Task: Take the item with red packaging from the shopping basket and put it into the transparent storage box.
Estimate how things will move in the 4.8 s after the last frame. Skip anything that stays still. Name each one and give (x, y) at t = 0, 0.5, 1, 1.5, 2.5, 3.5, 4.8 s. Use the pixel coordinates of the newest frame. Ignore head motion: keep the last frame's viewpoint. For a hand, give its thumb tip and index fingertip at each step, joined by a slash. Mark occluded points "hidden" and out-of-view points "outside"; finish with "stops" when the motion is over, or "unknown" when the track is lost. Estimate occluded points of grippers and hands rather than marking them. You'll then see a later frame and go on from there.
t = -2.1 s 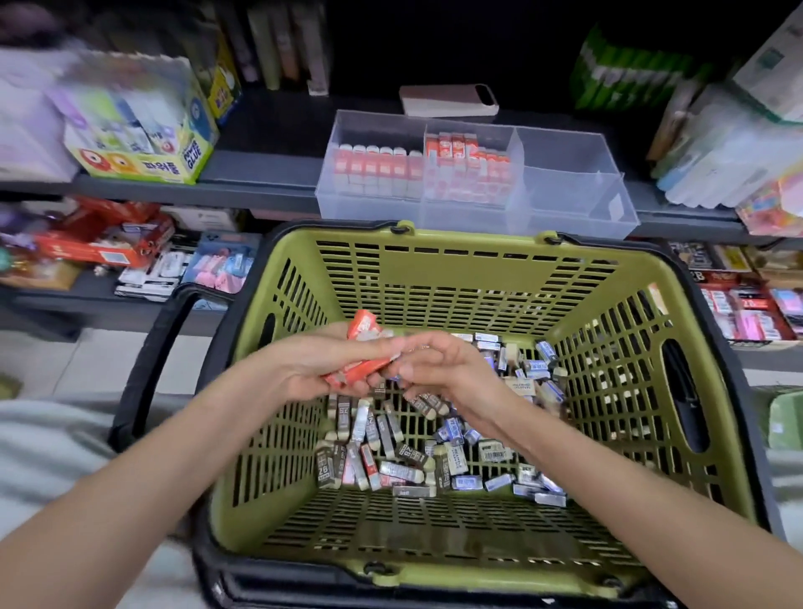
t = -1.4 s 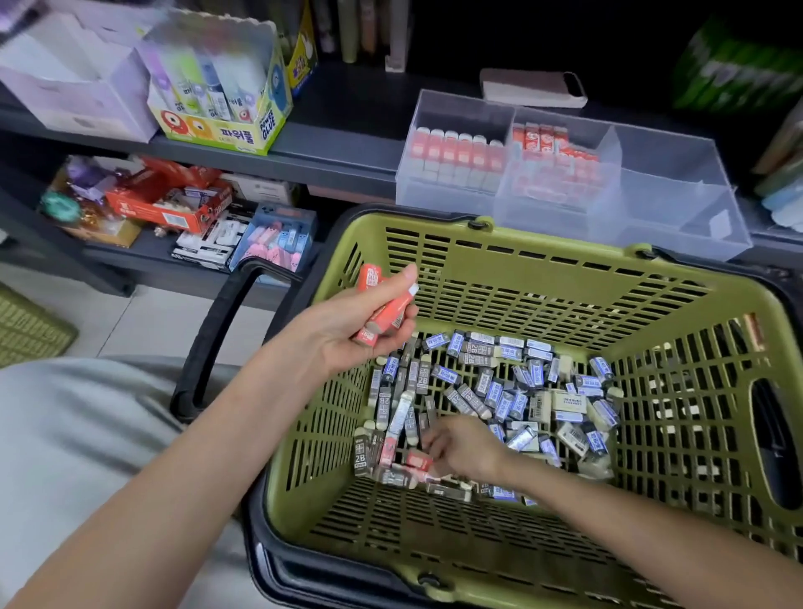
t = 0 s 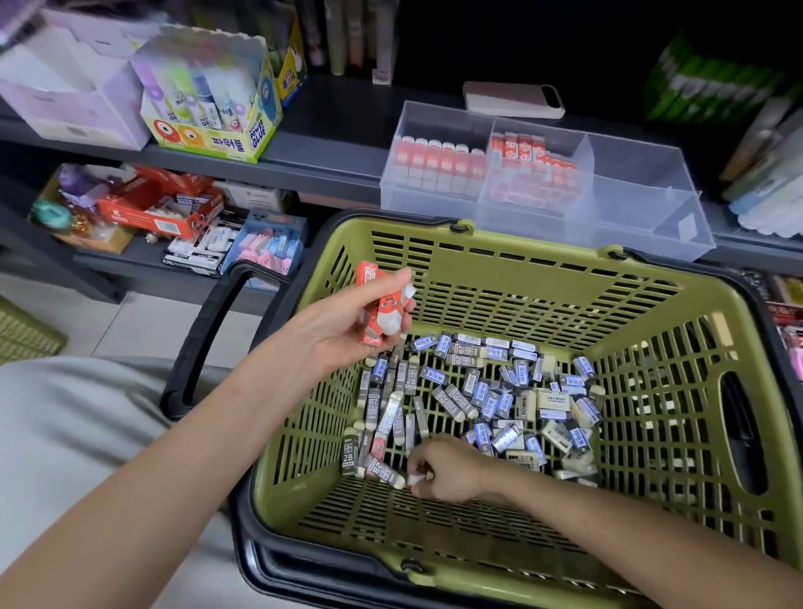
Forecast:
bunch of red erasers: (381, 305) (389, 309) (442, 255) (459, 153) (331, 128) (407, 121) (470, 161)
red eraser with white tip: (417, 478) (424, 423) (493, 269) (511, 177) (410, 129) hidden (406, 138)
red eraser with white tip: hidden hidden hidden hidden hidden (574, 109) (539, 103)
left hand: (414, 282)/(415, 296) (419, 297)/(417, 301) (494, 250)/(488, 241) (493, 131)/(500, 127) (338, 95)/(329, 92) (443, 72)/(436, 101) (480, 100)/(492, 137)
right hand: (409, 485)/(408, 469) (420, 430)/(424, 440) (468, 284)/(468, 294) (500, 171)/(483, 186) (417, 130)/(417, 130) (577, 92)/(577, 96) (541, 85)/(566, 75)

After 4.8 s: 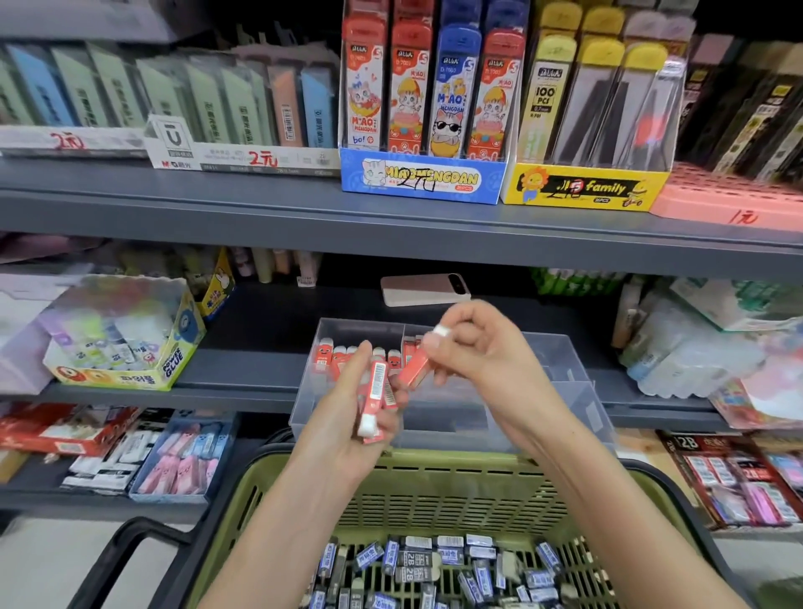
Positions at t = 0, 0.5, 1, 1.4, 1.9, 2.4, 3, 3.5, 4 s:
bunch of red erasers: (374, 396) (248, 363) (250, 360) (247, 367) (253, 369) (255, 370) (272, 374) (261, 367) (255, 363)
red eraser with white tip: (420, 359) (339, 354) (327, 354) (313, 353) stops
red eraser with white tip: hidden hidden (278, 351) (363, 324) (346, 355) stops
red eraser with white tip: hidden hidden hidden hidden hidden hidden (302, 365) (374, 353) (371, 356)
left hand: (375, 341)/(392, 369) (239, 325)/(263, 339) (274, 342)/(270, 335) (265, 337)/(269, 340) (268, 339)/(272, 339) (264, 340)/(272, 339) (283, 347)/(302, 349) (282, 361)/(279, 341) (281, 351)/(281, 340)
right hand: (420, 341)/(440, 331) (338, 329)/(346, 331) (296, 329)/(285, 319) (365, 325)/(383, 317) (347, 356)/(366, 363) (360, 358)/(362, 350) (290, 351)/(287, 346) (358, 329)/(373, 325) (365, 334)/(365, 334)

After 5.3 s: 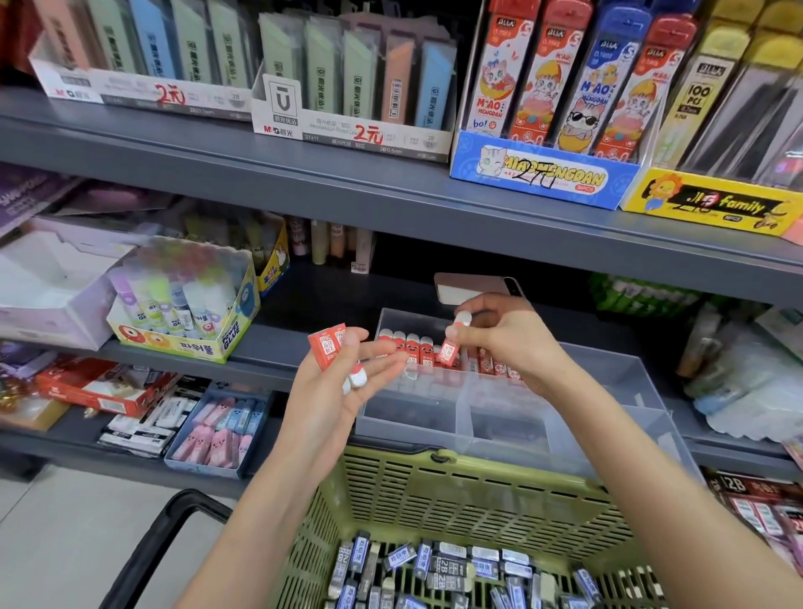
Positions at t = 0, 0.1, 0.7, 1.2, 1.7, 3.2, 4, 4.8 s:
bunch of red erasers: (336, 354) (333, 352) (330, 349) (358, 351) hidden hidden hidden hidden
red eraser with white tip: (453, 340) (455, 342) (441, 353) hidden hidden hidden hidden hidden
red eraser with white tip: hidden hidden (340, 350) (371, 350) (410, 372) hidden hidden hidden
red eraser with white tip: hidden hidden (314, 346) (345, 351) (352, 354) (391, 354) (385, 346) (384, 340)
left hand: (354, 332)/(368, 330) (349, 328)/(360, 327) (340, 325)/(345, 334) (381, 339)/(379, 361) (388, 348)/(393, 351) (399, 363)/(401, 336) (390, 365)/(368, 332) (393, 366)/(378, 337)
right hand: (443, 331)/(451, 322) (445, 325)/(455, 319) (435, 330)/(440, 335) (401, 317)/(390, 315) (415, 388)/(393, 359) (451, 333)/(450, 335) (401, 339)/(402, 340) (393, 345)/(397, 342)

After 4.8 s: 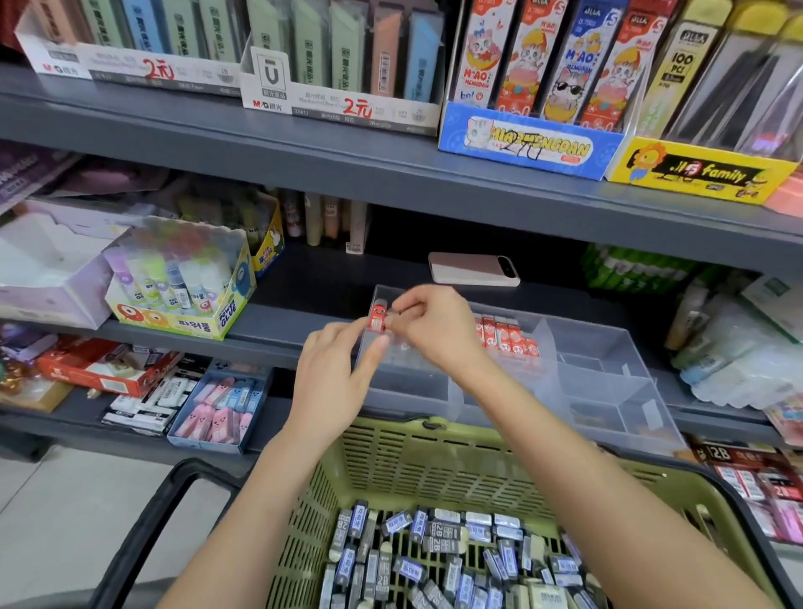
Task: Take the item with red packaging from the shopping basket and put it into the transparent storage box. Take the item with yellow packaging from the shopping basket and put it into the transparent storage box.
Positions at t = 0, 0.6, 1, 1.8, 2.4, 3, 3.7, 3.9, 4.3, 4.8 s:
red eraser with white tip: hidden outside outside outside (452, 567) (429, 570) outside (461, 596) (473, 545) (490, 470)
pale yellow eraser: hidden hidden hidden hidden hidden (502, 605) (457, 579) (431, 598) (433, 588) (464, 532)
pale yellow eraser: hidden hidden hidden hidden hidden hidden (473, 577) (466, 608) (464, 589) (495, 499)
pale yellow eraser: hidden hidden hidden hidden hidden (546, 546) (546, 546) (540, 539) (531, 528) (634, 392)
left hand: (385, 338)/(372, 312) (419, 530)/(416, 528) outside (341, 548)/(359, 522) (459, 562)/(455, 586) (456, 538)/(456, 553) (465, 526)/(486, 572) (465, 540)/(491, 583) (473, 558)/(487, 573) (525, 522)/(502, 478)
right hand: (386, 320)/(390, 316) outside outside outside (494, 576)/(488, 547) outside/(500, 570) outside/(463, 560) (492, 573)/(481, 529) (524, 527)/(536, 521) (652, 388)/(640, 378)

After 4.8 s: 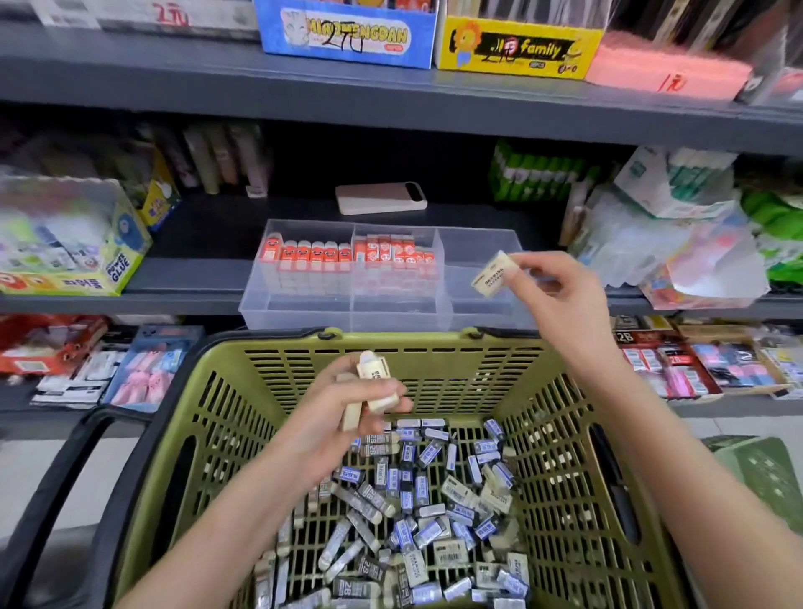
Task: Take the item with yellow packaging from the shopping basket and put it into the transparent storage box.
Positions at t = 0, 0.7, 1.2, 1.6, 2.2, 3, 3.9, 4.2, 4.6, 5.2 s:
red eraser with white tip: (368, 358) (398, 299) (419, 258) (403, 265) (413, 277) (293, 251) (287, 248) stops
pale yellow eraser: (351, 413) (378, 302) (409, 271) (379, 285) (388, 288) (228, 249) (369, 230) (468, 236) (452, 261) (452, 262)
pale yellow eraser: (378, 383) (406, 276) (438, 268) (460, 255) (451, 265) (451, 265) (451, 265) (451, 265) hidden hidden
pale yellow eraser: (494, 274) (449, 279) (449, 280) (449, 280) hidden hidden hidden hidden hidden hidden
left hand: (398, 393)/(390, 368) (422, 265)/(409, 269) (462, 276)/(428, 263) (417, 254)/(416, 260) (431, 253)/(441, 260) (229, 240)/(243, 231) (372, 238)/(371, 217) (418, 293)/(414, 271) (413, 295)/(410, 275) (416, 445)/(417, 434)
right hand: (507, 267)/(498, 260) (457, 253)/(452, 271) (443, 261)/(438, 262) (460, 251)/(462, 253) (414, 254)/(413, 258) (298, 234)/(302, 238) (388, 230)/(375, 229) (475, 230)/(470, 227) (460, 246)/(449, 245) (504, 464)/(509, 467)

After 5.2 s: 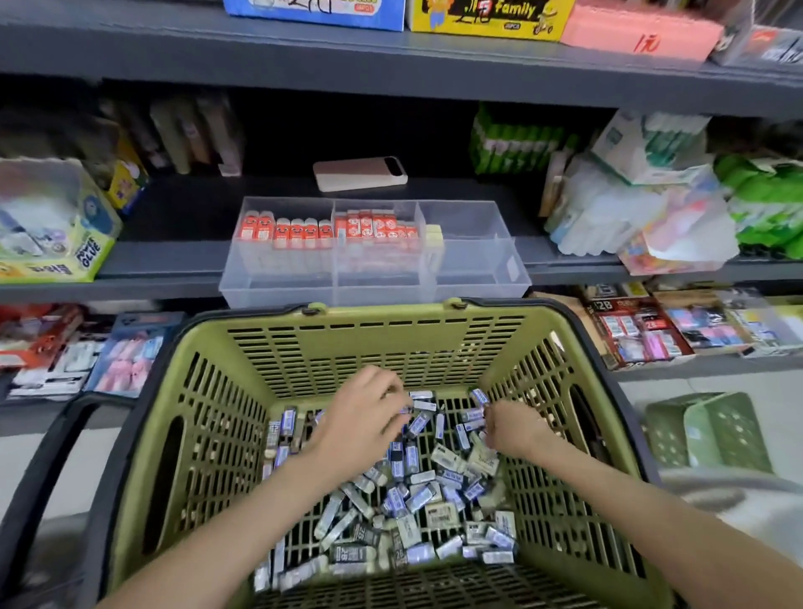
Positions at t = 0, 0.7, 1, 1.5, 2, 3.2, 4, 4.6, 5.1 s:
bunch of pale yellow erasers: hidden hidden hidden (393, 416) (371, 436) (346, 445) (347, 472) (354, 439) (347, 298)
pale yellow eraser: hidden hidden hidden hidden hidden hidden (423, 467) (417, 397) (456, 213)
left hand: (405, 416)/(405, 406) (442, 460)/(430, 446) (436, 465)/(427, 446) (393, 421)/(395, 413) (368, 394)/(389, 417) (377, 418)/(374, 412) (392, 439)/(383, 435) (395, 394)/(399, 404) (374, 254)/(393, 275)
right hand: (491, 430)/(496, 433) (470, 455)/(487, 430) (452, 440)/(481, 427) (428, 463)/(444, 415) (372, 432)/(371, 417) (436, 528)/(419, 471) (420, 483)/(412, 445) (405, 414)/(404, 388) (459, 213)/(464, 203)

